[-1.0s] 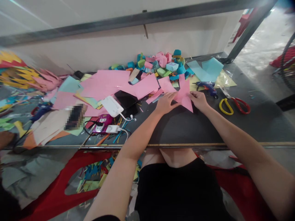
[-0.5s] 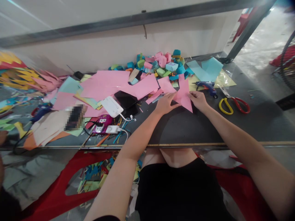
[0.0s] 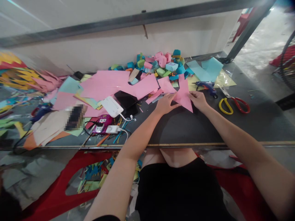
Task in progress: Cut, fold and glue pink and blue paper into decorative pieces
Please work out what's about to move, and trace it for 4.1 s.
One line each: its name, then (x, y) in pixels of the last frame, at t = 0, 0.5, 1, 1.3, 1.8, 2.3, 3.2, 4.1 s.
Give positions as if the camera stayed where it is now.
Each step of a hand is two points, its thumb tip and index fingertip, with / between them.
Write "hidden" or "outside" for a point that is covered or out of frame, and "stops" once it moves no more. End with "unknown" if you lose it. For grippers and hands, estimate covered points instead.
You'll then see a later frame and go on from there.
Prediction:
left hand: (181, 105)/(177, 93) (180, 102)/(176, 93) (176, 95)/(173, 95) (175, 94)/(172, 95) (176, 95)/(173, 95) (177, 98)/(174, 92) (175, 99)/(177, 94) (175, 99)/(177, 94)

